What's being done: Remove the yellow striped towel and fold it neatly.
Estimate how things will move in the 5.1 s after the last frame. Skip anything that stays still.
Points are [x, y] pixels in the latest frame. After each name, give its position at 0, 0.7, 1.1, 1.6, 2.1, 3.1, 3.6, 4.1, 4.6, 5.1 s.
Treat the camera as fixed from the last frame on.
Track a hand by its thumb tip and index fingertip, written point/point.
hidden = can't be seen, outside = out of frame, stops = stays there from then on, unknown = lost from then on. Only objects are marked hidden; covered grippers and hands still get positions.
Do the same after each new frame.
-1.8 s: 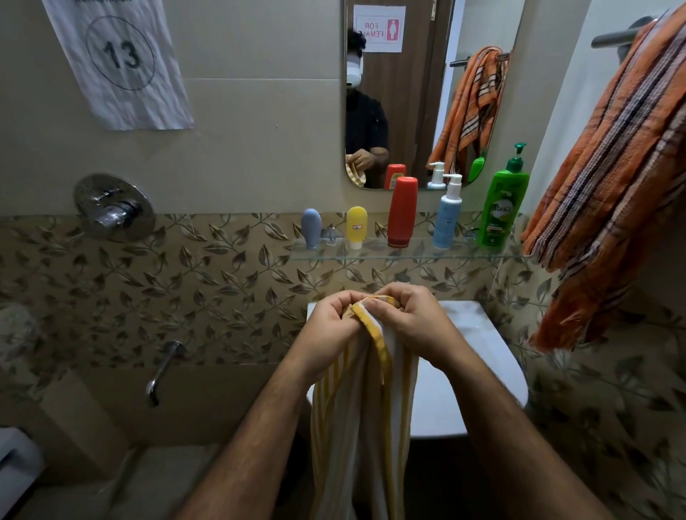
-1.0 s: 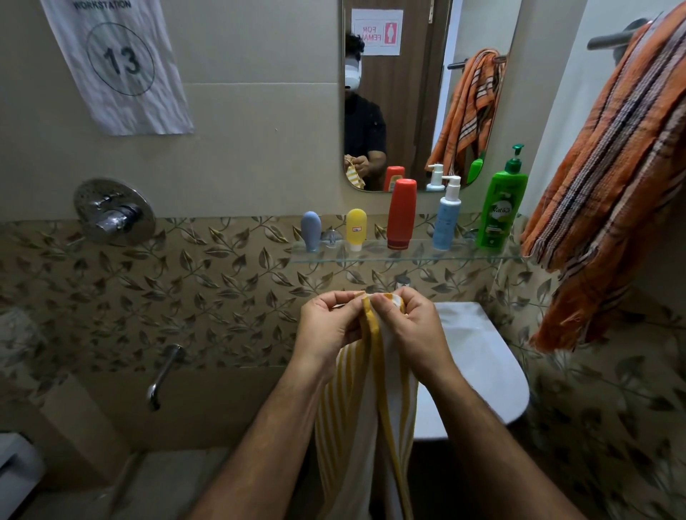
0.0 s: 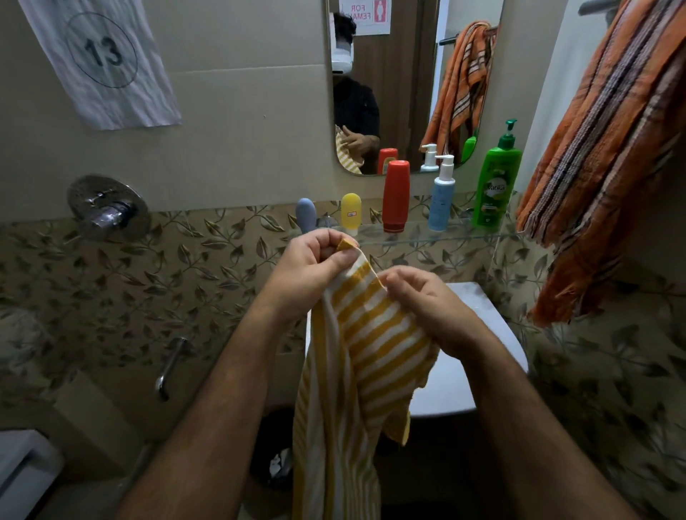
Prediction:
yellow and white striped towel: [352, 375] [355, 365] [405, 372] [434, 380] [404, 386] [343, 418] [312, 408] [319, 398] [334, 403] [345, 403]
left hand: [357, 251]/[360, 248] [327, 197]/[333, 189] [345, 206]/[353, 198] [360, 207]/[362, 200] [338, 216]/[335, 211] [219, 321]/[216, 320] [217, 320]/[214, 319] [199, 322]/[199, 321] [261, 301]/[258, 302] [338, 320]/[347, 311]
right hand: [380, 275]/[370, 283] [374, 290]/[368, 299] [412, 284]/[413, 289] [424, 315]/[432, 311] [424, 328]/[431, 351] [371, 314]/[383, 334] [355, 304]/[360, 322] [347, 301]/[364, 311] [330, 294]/[344, 309] [326, 308]/[332, 319]

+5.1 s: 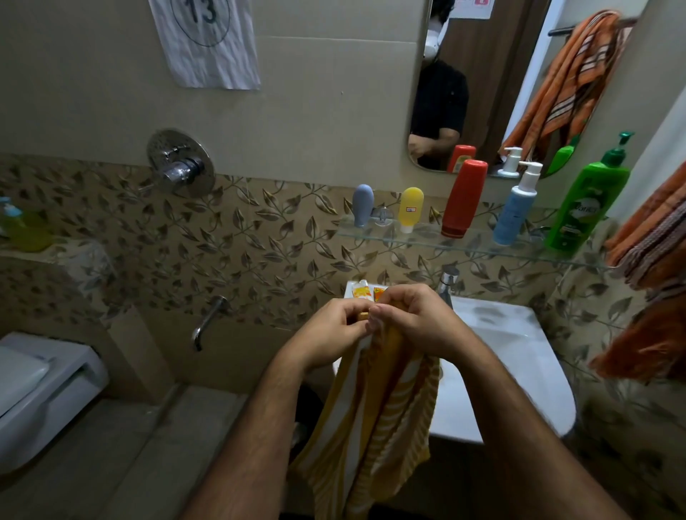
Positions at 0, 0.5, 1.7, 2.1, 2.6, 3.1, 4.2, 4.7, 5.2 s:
yellow and white striped towel: [370, 410] [369, 405] [366, 398] [367, 401] [360, 395] [364, 368] [392, 413] [365, 377] [348, 369]
left hand: [379, 321]/[390, 313] [341, 272]/[346, 267] [347, 230]/[347, 230] [372, 228]/[372, 231] [365, 216]/[365, 221] [304, 230]/[304, 229] [379, 311]/[388, 305] [352, 278]/[355, 275] [285, 274]/[290, 273]
right hand: [369, 305]/[372, 319] [393, 332]/[396, 335] [375, 331]/[371, 323] [372, 312]/[374, 319] [369, 333]/[371, 330] [421, 330]/[423, 326] [381, 298]/[383, 305] [427, 317]/[420, 317] [425, 318]/[426, 323]

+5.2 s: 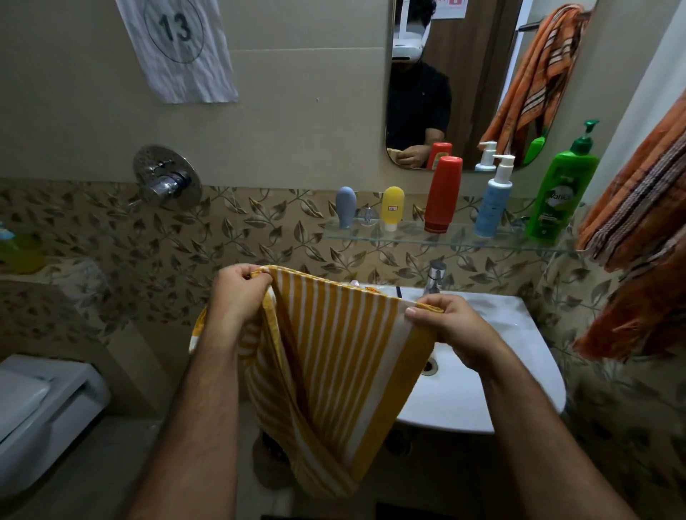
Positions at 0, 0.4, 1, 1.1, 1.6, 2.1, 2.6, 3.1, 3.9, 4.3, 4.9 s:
yellow and white striped towel: [332, 365] [348, 393] [342, 403] [340, 402] [341, 402] [371, 410] [362, 411] [345, 389] [321, 363] [318, 358] [336, 357]
left hand: [268, 277]/[272, 276] [282, 291]/[273, 280] [335, 293]/[331, 292] [336, 292]/[334, 291] [336, 286]/[334, 287] [346, 294]/[342, 293] [352, 293]/[355, 295] [344, 281]/[342, 276] [271, 232]/[266, 227] [252, 232]/[248, 228] [174, 224]/[169, 221]
right hand: [403, 311]/[405, 316] [387, 288]/[385, 274] [364, 325]/[344, 302] [368, 325]/[349, 303] [357, 325]/[344, 323] [349, 299]/[351, 307] [357, 290]/[363, 298] [347, 293]/[354, 295] [400, 355]/[411, 367] [418, 360]/[426, 363] [439, 216]/[424, 210]

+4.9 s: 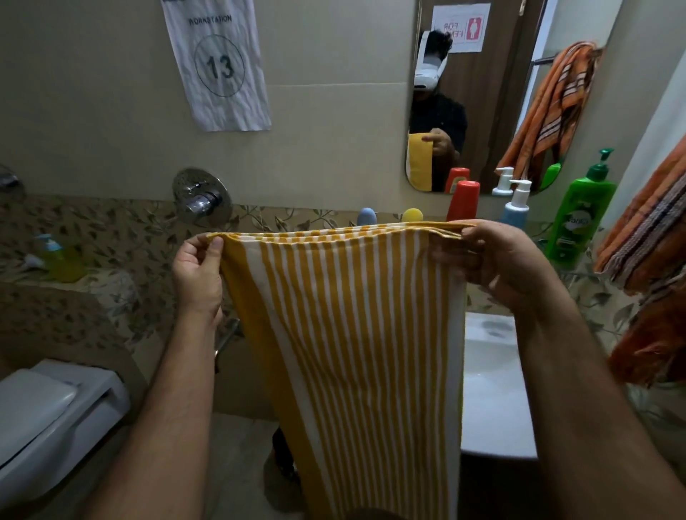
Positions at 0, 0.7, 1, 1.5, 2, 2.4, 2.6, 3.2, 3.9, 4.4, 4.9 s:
yellow and white striped towel: [359, 365] [380, 330] [393, 330] [388, 324] [381, 333] [399, 335] [406, 351] [398, 356] [396, 364] [386, 354] [387, 410]
left hand: [216, 237]/[213, 235] [243, 197]/[238, 195] [238, 182]/[232, 183] [249, 153]/[245, 154] [247, 162]/[243, 157] [257, 209]/[253, 205] [283, 241]/[284, 243] [355, 334]/[366, 336] [396, 279]/[394, 276] [384, 229]/[383, 254] [330, 293]/[366, 317]
right hand: [458, 235]/[444, 229] [498, 164]/[489, 177] [491, 152]/[487, 161] [460, 176]/[463, 159] [458, 184]/[453, 187] [434, 165]/[434, 169] [429, 181]/[420, 185] [432, 211]/[420, 215] [391, 220]/[382, 233] [418, 265]/[399, 270] [393, 325]/[379, 323]

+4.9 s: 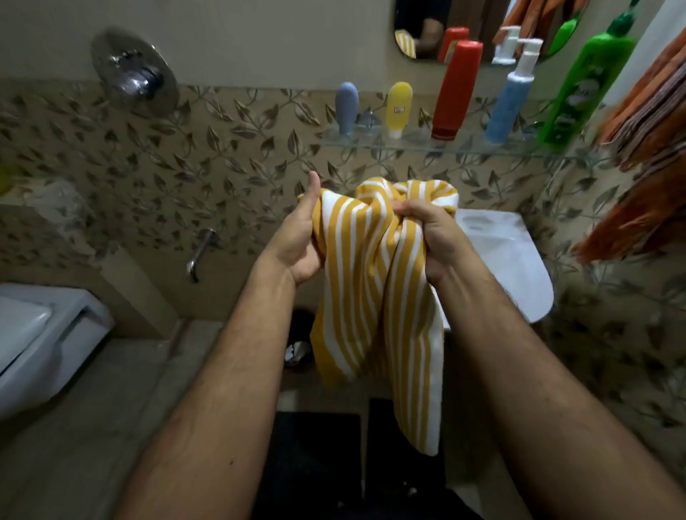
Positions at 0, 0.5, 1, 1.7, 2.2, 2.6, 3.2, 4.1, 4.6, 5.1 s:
yellow and white striped towel: [381, 295] [382, 306] [420, 221] [423, 254] [385, 243] [376, 241] [374, 240] [370, 221] [381, 184] [372, 184]
left hand: [314, 177]/[355, 206] [359, 234]/[367, 230] [349, 138]/[384, 144] [377, 148]/[383, 165] [331, 172]/[350, 194] [301, 194]/[350, 208] [291, 133]/[303, 141] [264, 103]/[271, 117] [277, 66]/[254, 99] [275, 79]/[263, 68]
right hand: [387, 210]/[371, 209] [414, 197]/[389, 216] [541, 126]/[478, 140] [439, 225]/[427, 210] [413, 153]/[404, 157] [416, 149]/[402, 154] [474, 149]/[463, 163] [486, 102]/[471, 111] [494, 51]/[487, 72] [500, 76]/[495, 86]

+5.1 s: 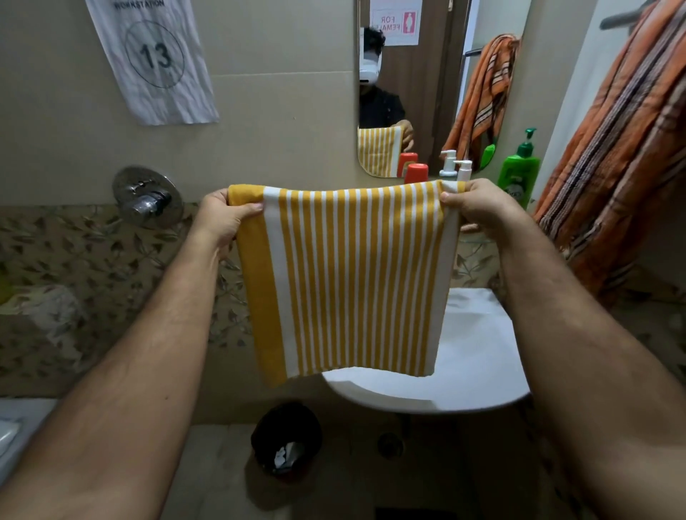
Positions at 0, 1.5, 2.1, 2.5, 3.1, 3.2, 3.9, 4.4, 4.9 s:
yellow and white striped towel: [348, 279] [354, 268] [356, 260] [355, 256] [364, 273] [366, 280] [368, 293] [377, 297] [369, 287]
left hand: [266, 205]/[256, 198] [258, 205]/[251, 202] [262, 198]/[249, 194] [249, 187]/[242, 183] [267, 194]/[254, 187] [272, 197]/[250, 186] [367, 223]/[347, 211] [388, 237]/[373, 233] [357, 228]/[344, 237]
right hand: [437, 195]/[436, 200] [449, 201]/[453, 184] [462, 179]/[463, 172] [474, 179]/[473, 172] [464, 191]/[463, 182] [456, 192]/[457, 188] [369, 208]/[373, 214] [368, 205]/[380, 190] [387, 242]/[381, 240]

